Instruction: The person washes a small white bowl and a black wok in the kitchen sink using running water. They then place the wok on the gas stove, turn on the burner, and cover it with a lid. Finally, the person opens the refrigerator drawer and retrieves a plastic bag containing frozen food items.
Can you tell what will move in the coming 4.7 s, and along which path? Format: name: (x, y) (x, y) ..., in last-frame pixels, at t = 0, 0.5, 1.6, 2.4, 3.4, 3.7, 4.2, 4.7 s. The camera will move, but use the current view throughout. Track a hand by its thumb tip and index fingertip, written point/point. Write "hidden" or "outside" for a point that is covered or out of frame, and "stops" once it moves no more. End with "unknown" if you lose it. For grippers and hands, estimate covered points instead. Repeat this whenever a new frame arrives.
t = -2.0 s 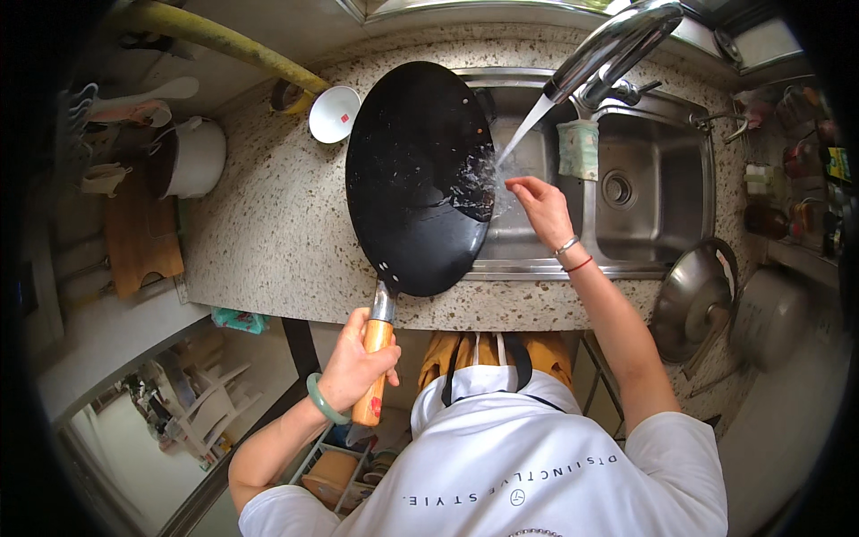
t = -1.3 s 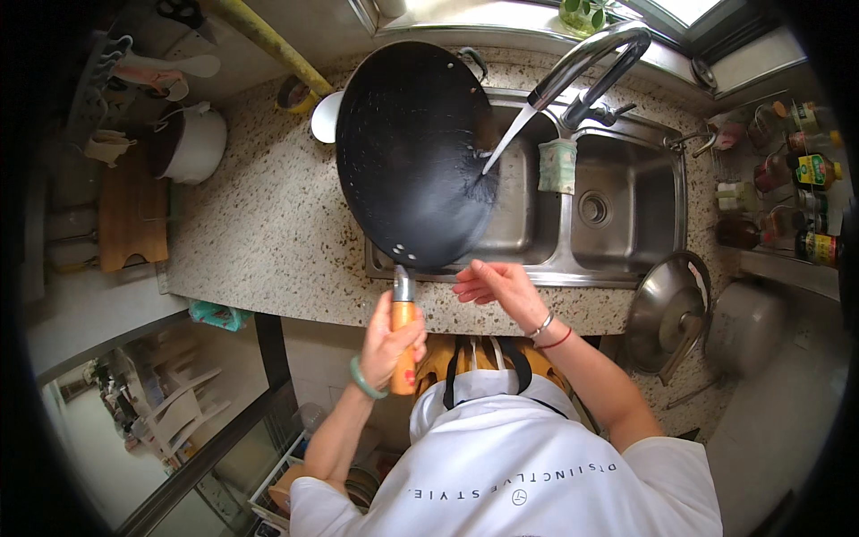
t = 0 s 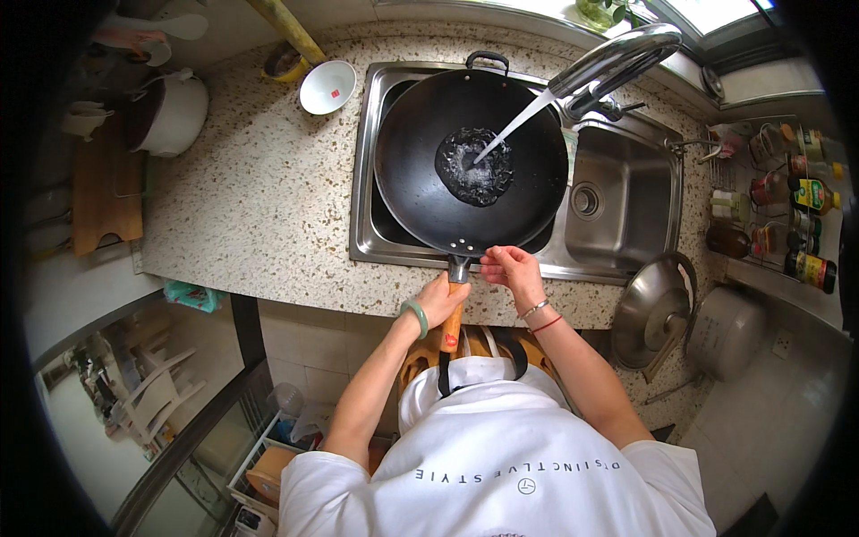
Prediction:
left hand: (466, 285)/(456, 280) (442, 223)/(455, 227) (441, 214)/(464, 202) unknown
right hand: (496, 247)/(488, 253) (522, 213)/(503, 209) (519, 220)/(500, 211) (526, 217)/(507, 208) (543, 208)/(512, 201) (540, 213)/(511, 204) (534, 213)/(512, 204) (529, 211)/(514, 201)

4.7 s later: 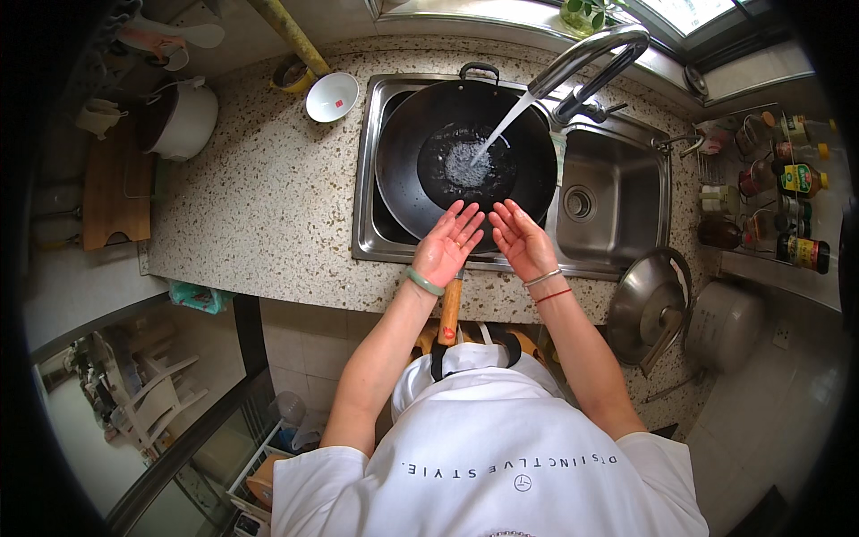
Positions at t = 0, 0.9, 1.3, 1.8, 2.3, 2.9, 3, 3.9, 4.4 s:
left hand: (450, 215)/(462, 201) (461, 219)/(471, 207) (457, 215)/(470, 205) (458, 208)/(474, 199) (468, 206)/(485, 198) (560, 153)/(564, 143) (573, 147)/(578, 138) (567, 143)/(573, 139) (497, 179)/(510, 177)
right hand: (521, 209)/(507, 201) (526, 211)/(515, 207) (529, 208)/(512, 203) (528, 208)/(512, 204) (530, 209)/(515, 204) (602, 155)/(589, 147) (620, 137)/(609, 128) (625, 109)/(621, 99) (536, 209)/(533, 197)

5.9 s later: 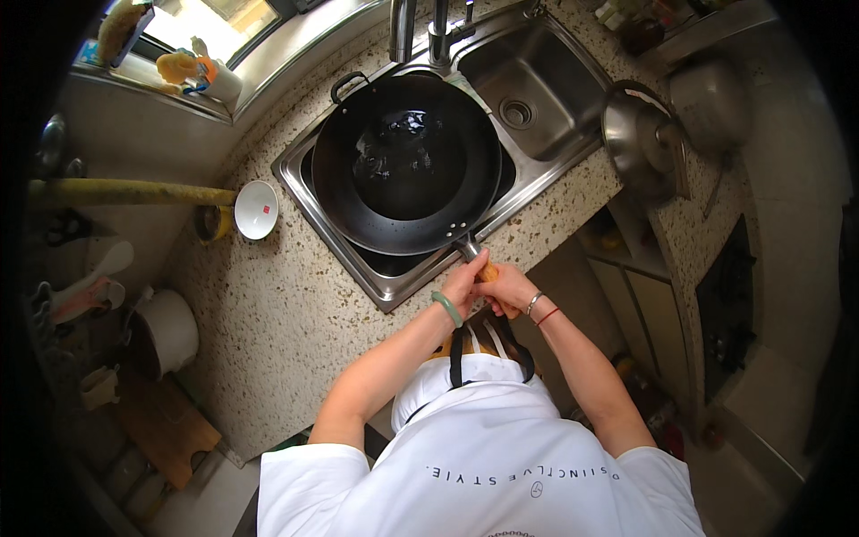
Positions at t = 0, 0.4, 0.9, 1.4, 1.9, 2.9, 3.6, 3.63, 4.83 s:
black wok with wooden handle: (407, 165) (409, 162) (422, 186) (563, 247) (720, 322) (767, 291) (764, 283) (764, 284) (795, 332)
left hand: (485, 254)/(496, 267) (484, 250)/(493, 255) (497, 284)/(501, 288) (584, 361)/(578, 357) (674, 395)/(666, 393) (736, 335)/(727, 335) (734, 327)/(726, 327) (734, 327)/(726, 327) (799, 360)/(805, 345)
right hand: (472, 288)/(480, 285) (483, 287)/(487, 283) (494, 323)/(494, 319) (563, 389)/(565, 386) (648, 411)/(648, 407) (725, 337)/(723, 339) (723, 330)/(721, 332) (723, 330)/(721, 331) unknown

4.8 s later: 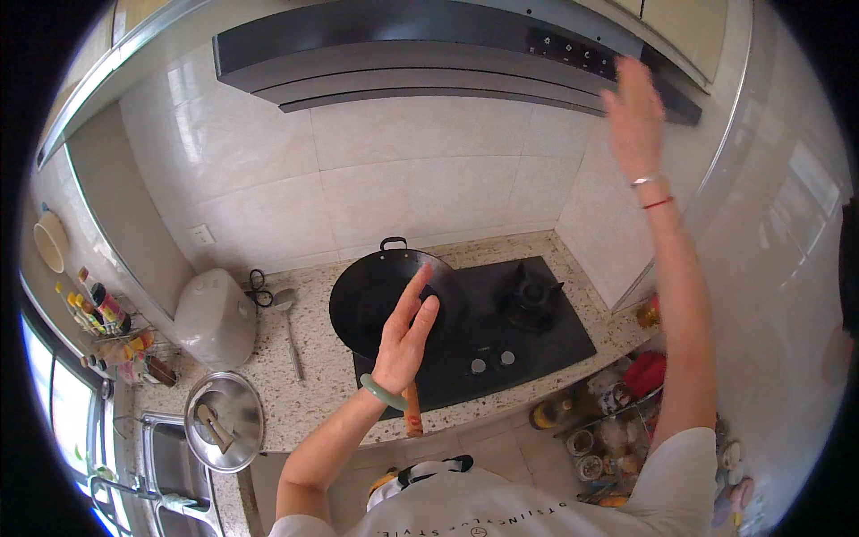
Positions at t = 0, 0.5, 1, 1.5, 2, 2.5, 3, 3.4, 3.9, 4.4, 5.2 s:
left hand: (434, 302)/(426, 268) (456, 334)/(463, 319) (397, 389)/(406, 394) (411, 392)/(421, 397) (415, 391)/(425, 396) (400, 386)/(405, 384) (403, 370)/(413, 360) (401, 373)/(408, 359) (388, 373)/(399, 360) (394, 386)/(400, 370) (395, 395)/(394, 381)
right hand: (605, 100)/(621, 69) (543, 265)/(540, 264) (409, 394)/(408, 410) (415, 394)/(406, 402) (419, 395)/(410, 404) (428, 388)/(421, 392) (446, 365)/(439, 359) (452, 364)/(436, 355) (460, 354)/(442, 347) (462, 359)/(446, 354) (483, 367)/(480, 371)

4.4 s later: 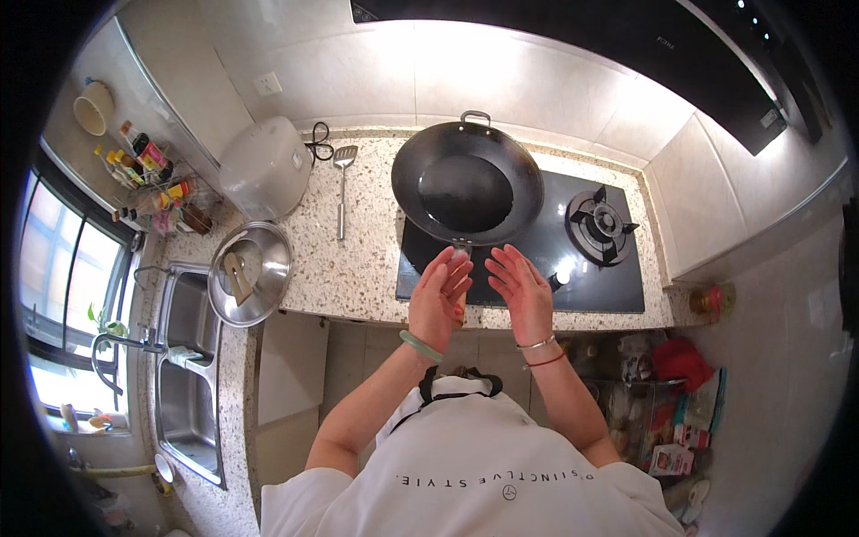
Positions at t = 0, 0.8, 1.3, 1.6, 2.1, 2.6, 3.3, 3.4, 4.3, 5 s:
left hand: (440, 266)/(451, 250) (436, 277)/(440, 261) (441, 294)/(446, 285) (430, 301)/(436, 293) (403, 301)/(409, 293) (464, 280)/(477, 279) (528, 291)/(528, 279) stops
right hand: (523, 259)/(507, 248) (536, 277)/(531, 281) (502, 289)/(500, 287) (524, 274)/(525, 278) (526, 272)/(539, 282) (527, 272)/(541, 281) (525, 274)/(537, 280) (525, 275)/(537, 279) (525, 282)/(535, 274) (529, 281)/(538, 271)

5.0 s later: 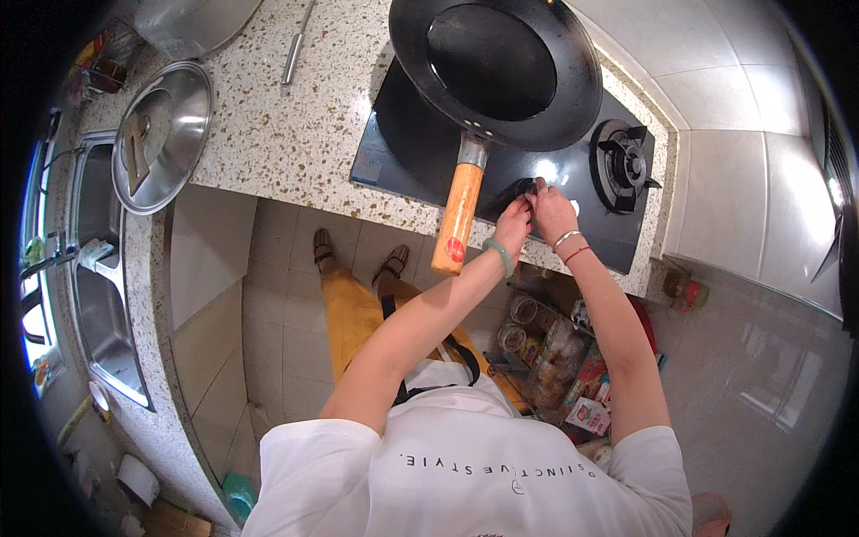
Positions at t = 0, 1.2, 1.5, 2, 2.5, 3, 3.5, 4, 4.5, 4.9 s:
steel wok lid with handle: (162, 137) (162, 137) (162, 137) (162, 137) (162, 137) (159, 138) (156, 159) (440, 37) (513, 59) (505, 55)
left hand: (528, 210)/(531, 194) (493, 200)/(502, 190) (418, 196)/(437, 186) (214, 203)/(238, 178) (145, 191)/(160, 173) (148, 158)/(155, 144) (136, 193)/(146, 168) (454, 58)/(477, 52) (533, 69)/(543, 68) (526, 57)/(534, 59)
right hand: (527, 196)/(540, 187) (552, 198)/(558, 181) (474, 211)/(471, 191) (296, 179)/(284, 169) (184, 141)/(182, 145) (157, 159)/(159, 146) (155, 198)/(160, 172) (486, 108)/(485, 67) (551, 99)/(547, 75) (545, 86)/(539, 64)

